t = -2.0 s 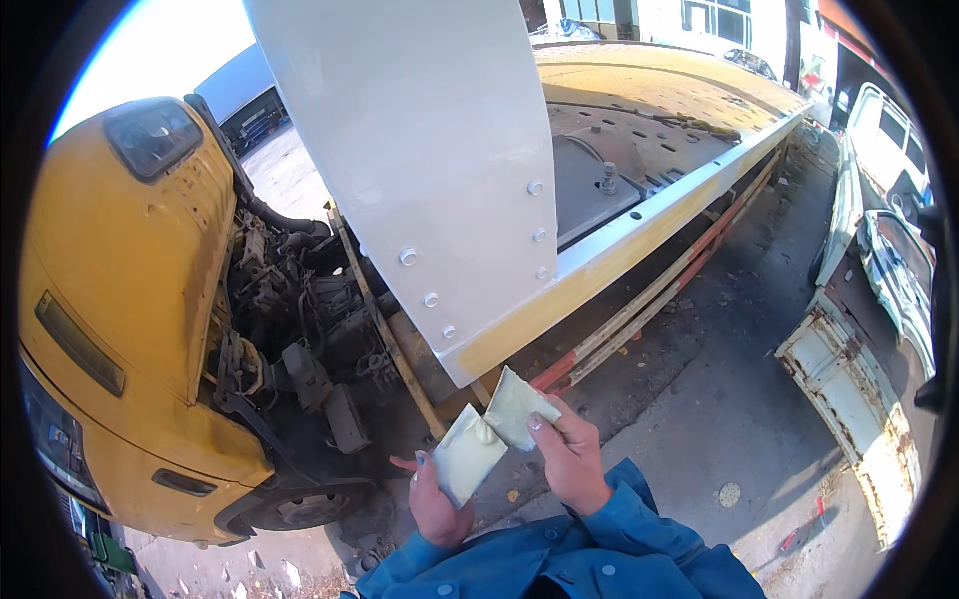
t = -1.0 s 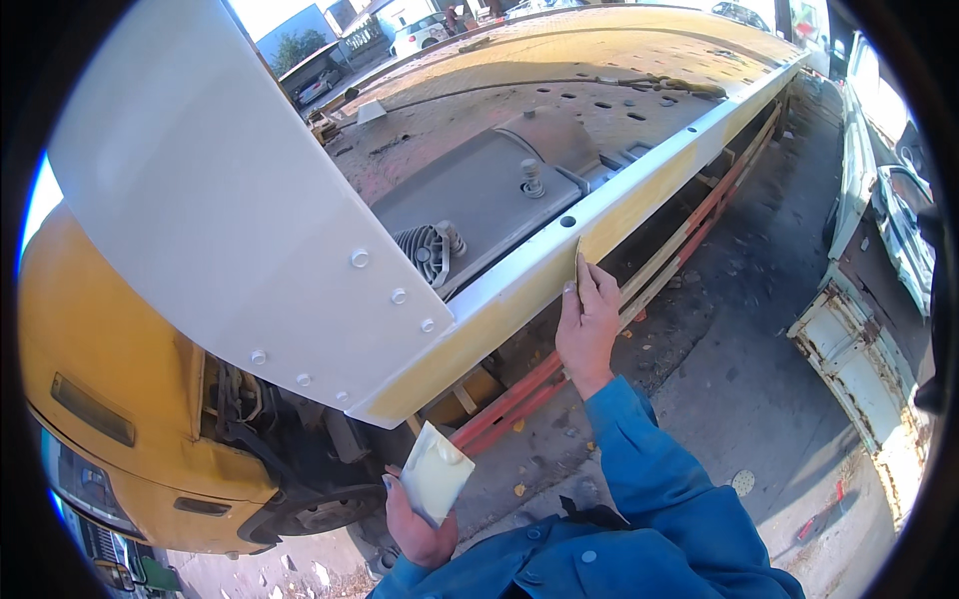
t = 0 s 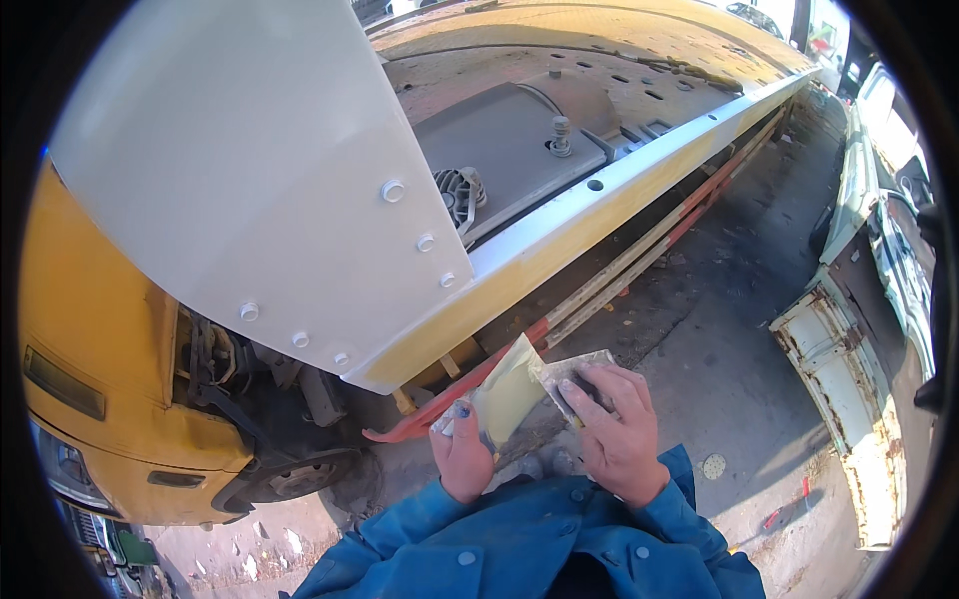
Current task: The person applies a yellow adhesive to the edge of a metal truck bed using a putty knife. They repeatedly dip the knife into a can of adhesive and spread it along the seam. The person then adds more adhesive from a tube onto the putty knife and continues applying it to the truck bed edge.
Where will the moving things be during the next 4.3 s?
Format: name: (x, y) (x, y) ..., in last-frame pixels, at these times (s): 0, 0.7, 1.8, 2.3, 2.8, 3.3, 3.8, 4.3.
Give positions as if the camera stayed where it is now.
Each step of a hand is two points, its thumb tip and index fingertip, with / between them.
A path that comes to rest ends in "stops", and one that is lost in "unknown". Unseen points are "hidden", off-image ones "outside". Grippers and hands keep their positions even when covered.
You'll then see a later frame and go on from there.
putty-smeared scraper with wrapped handle: (505, 395) (445, 401) (450, 405) (451, 406) (455, 410) (534, 382) (682, 297) (763, 262)
flat rectangular putty spreader: (577, 382) (635, 224) (577, 286) (503, 325) (589, 252) (602, 339) (757, 307) (777, 261)
left hand: (457, 406)/(475, 391) (383, 422)/(405, 401) (381, 420)/(397, 410) (387, 419)/(400, 414) (388, 422)/(397, 412) (481, 374)/(511, 358) (650, 294)/(661, 284) (755, 266)/(754, 257)
right hand: (582, 416)/(563, 388) (637, 229)/(639, 209) (571, 302)/(576, 273) (508, 345)/(515, 308) (579, 268)/(591, 239) (610, 354)/(601, 323) (761, 312)/(755, 298) (784, 266)/(775, 260)

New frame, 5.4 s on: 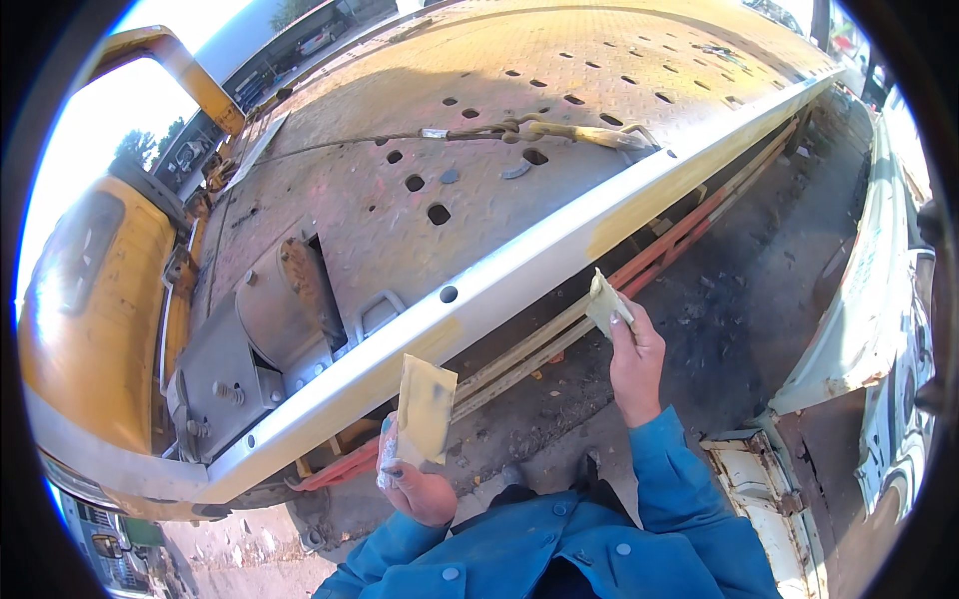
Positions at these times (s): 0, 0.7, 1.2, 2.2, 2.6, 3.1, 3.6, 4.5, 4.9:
putty-smeared scraper with wrapped handle: (424, 410) (397, 436) (416, 427) (407, 433) (425, 423) (421, 420) (432, 419) (427, 428) (429, 434)
flat rectangular putty spreader: (607, 304) (530, 307) (537, 326) (486, 329) (482, 373) (581, 283) (494, 382) (590, 262) (635, 247)
left hand: (366, 466)/(380, 412) (353, 475)/(369, 429) (355, 454)/(387, 424) (354, 457)/(378, 427) (358, 424)/(403, 402) (353, 424)/(396, 396) (371, 417)/(414, 392) (367, 427)/(413, 405) (363, 429)/(404, 406)
right hand: (612, 319)/(607, 296) (513, 326)/(531, 290) (533, 346)/(538, 317) (474, 347)/(492, 308) (482, 395)/(475, 362) (571, 313)/(573, 278) (499, 401)/(488, 368) (579, 270)/(592, 238) (630, 261)/(635, 238)

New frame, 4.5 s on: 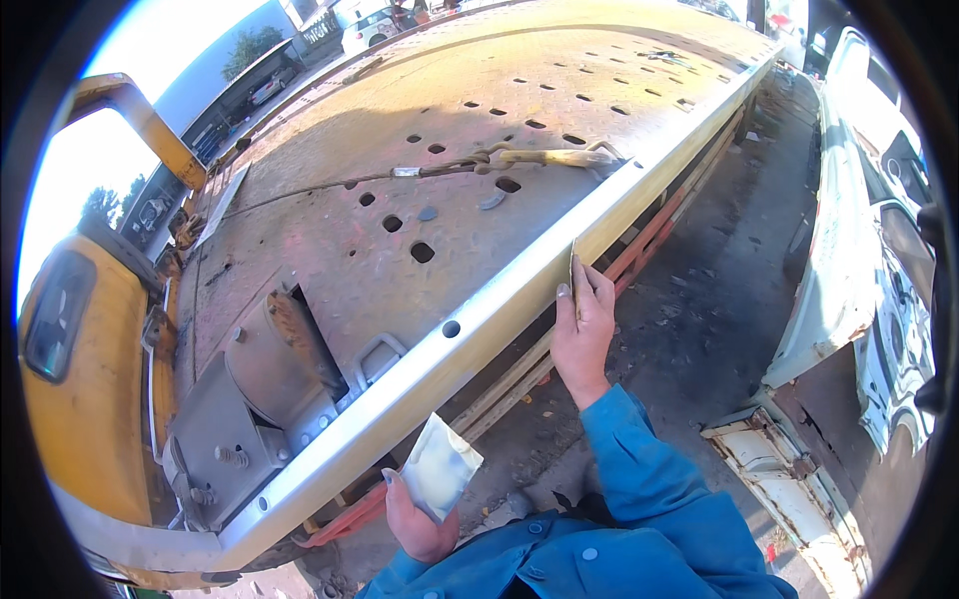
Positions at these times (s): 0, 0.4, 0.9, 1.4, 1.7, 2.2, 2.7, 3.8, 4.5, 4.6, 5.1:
putty-smeared scraper with wrapped handle: (441, 466) (443, 471) (429, 480) (430, 490) (432, 487) (417, 499) (435, 478) (710, 248) (689, 132) (681, 134) (645, 103)
flat rectangular putty spreader: (574, 280) (612, 259) (481, 378) (591, 283) (525, 334) (573, 287) (497, 420) (763, 269) (710, 116) (707, 107) (730, 99)
left hand: (380, 474)/(422, 446) (376, 476)/(412, 447) (366, 484)/(410, 460) (367, 493)/(409, 470) (370, 489)/(413, 466) (354, 501)/(392, 473) (378, 477)/(424, 454) (688, 260)/(682, 247) (695, 144)/(685, 140) (687, 143)/(678, 140) (659, 107)/(646, 118)
right hand: (564, 289)/(572, 257) (609, 273)/(611, 250) (479, 396)/(483, 360) (587, 292)/(590, 271) (519, 347)/(533, 314) (562, 307)/(571, 281) (497, 441)/(489, 407) (778, 266)/(763, 254) (720, 119)/(709, 112) (716, 112)/(704, 104) (737, 105)/(728, 98)

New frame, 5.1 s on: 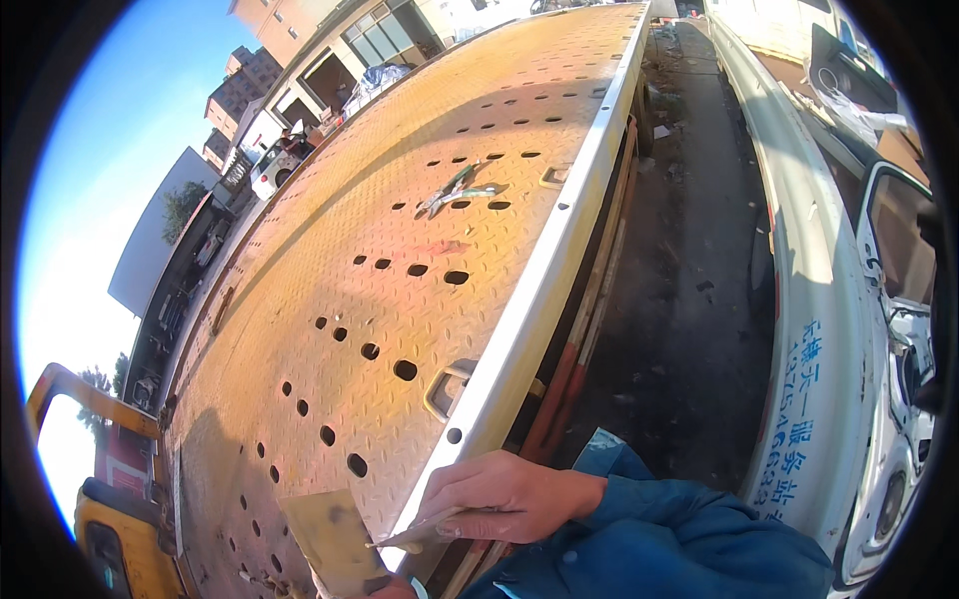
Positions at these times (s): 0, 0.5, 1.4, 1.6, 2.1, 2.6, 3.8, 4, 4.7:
putty-smeared scraper with wrapped handle: (333, 539) (383, 358) (518, 178) (517, 188) (507, 223) (503, 230) (513, 235) (512, 228) (529, 131)
flat rectangular putty spreader: (424, 532) (632, 236) (606, 188) (593, 212) (604, 192) (627, 143) (607, 178) (623, 169) (643, 121)
left hand: (337, 566)/(358, 530) (359, 380)/(385, 365) (506, 175)/(510, 185) (509, 183)/(510, 199) (502, 215)/(497, 230) (497, 219)/(491, 236) (496, 214)/(488, 232) (499, 206)/(490, 224) (523, 108)/(510, 132)
right hand: (448, 530)/(425, 523) (642, 222)/(632, 218) (607, 194)/(605, 178) (601, 225)/(596, 198) (611, 204)/(604, 185) (629, 147)/(625, 139) (612, 188)/(607, 167) (628, 175)/(621, 165) (644, 118)/(639, 119)

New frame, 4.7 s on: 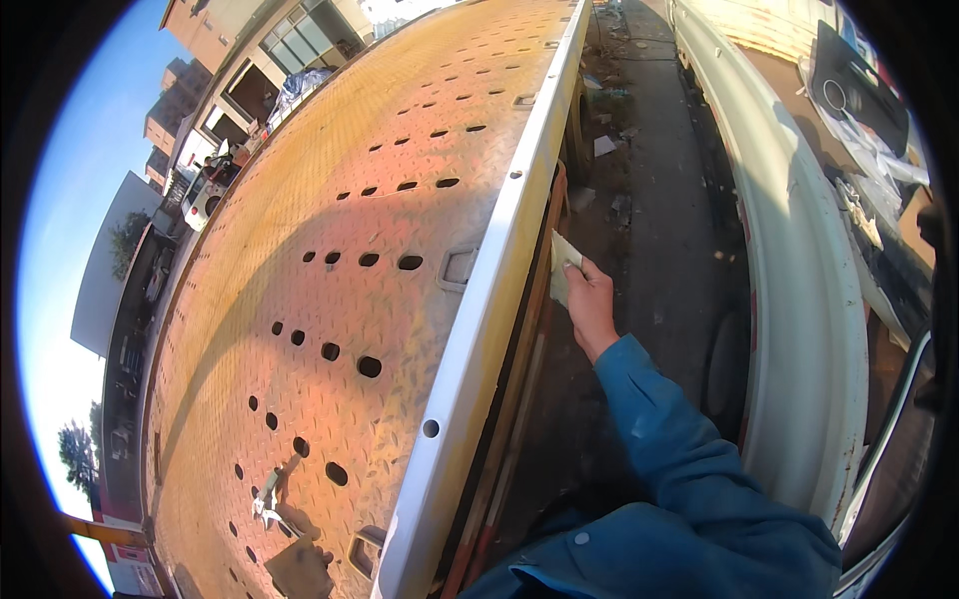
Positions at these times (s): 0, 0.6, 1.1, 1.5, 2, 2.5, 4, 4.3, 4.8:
putty-smeared scraper with wrapped handle: (298, 569) (324, 472) (385, 321) (396, 342) (399, 350) (387, 364) (491, 196) (576, 126) (560, 109)
flat rectangular putty spreader: (565, 267) (540, 216) (553, 188) (550, 247) (537, 204) (545, 174) (572, 123) (588, 77) (585, 99)
left hand: (272, 552)/(289, 497) (301, 468)/(320, 419) (371, 341)/(382, 326) (388, 361)/(402, 351) (395, 370)/(400, 357) (382, 384)/(378, 365) (473, 181)/(460, 202) (559, 123)/(552, 134) (550, 112)/(544, 119)
right hand: (566, 266)/(559, 258) (537, 229)/(540, 206) (558, 203)/(553, 187) (557, 251)/(549, 232) (541, 220)/(540, 191) (555, 187)/(546, 171) (580, 120)/(568, 118) (601, 74)/(585, 75) (595, 97)/(581, 95)

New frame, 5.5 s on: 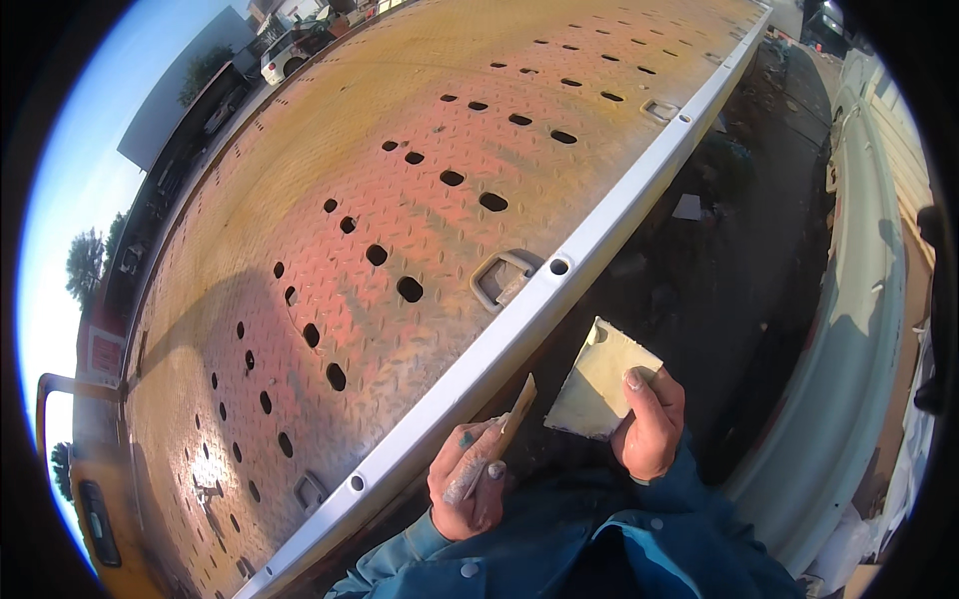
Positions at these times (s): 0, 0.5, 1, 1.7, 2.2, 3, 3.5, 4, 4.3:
putty-smeared scraper with wrapped handle: (511, 419) (432, 437) (438, 436) (431, 441) (444, 441) (494, 415) (573, 299) (677, 199) (692, 206)
flat rectangular putty spreader: (602, 380) (570, 322) (562, 347) (574, 327) (580, 336) (560, 394) (697, 248) (725, 212) (736, 199)
left hand: (497, 457)/(500, 421) (409, 481)/(416, 437) (409, 477)/(418, 434) (400, 482)/(406, 438) (414, 482)/(419, 439) (440, 431)/(443, 400) (532, 311)/(529, 291) (668, 216)/(652, 196) (688, 217)/(673, 208)
right hand: (625, 372)/(603, 358) (567, 342)/(572, 314) (556, 367)/(558, 337) (567, 347)/(573, 320) (572, 352)/(577, 326) (569, 419)/(557, 374) (705, 247)/(691, 243) (734, 208)/(721, 202) (742, 193)/(729, 189)

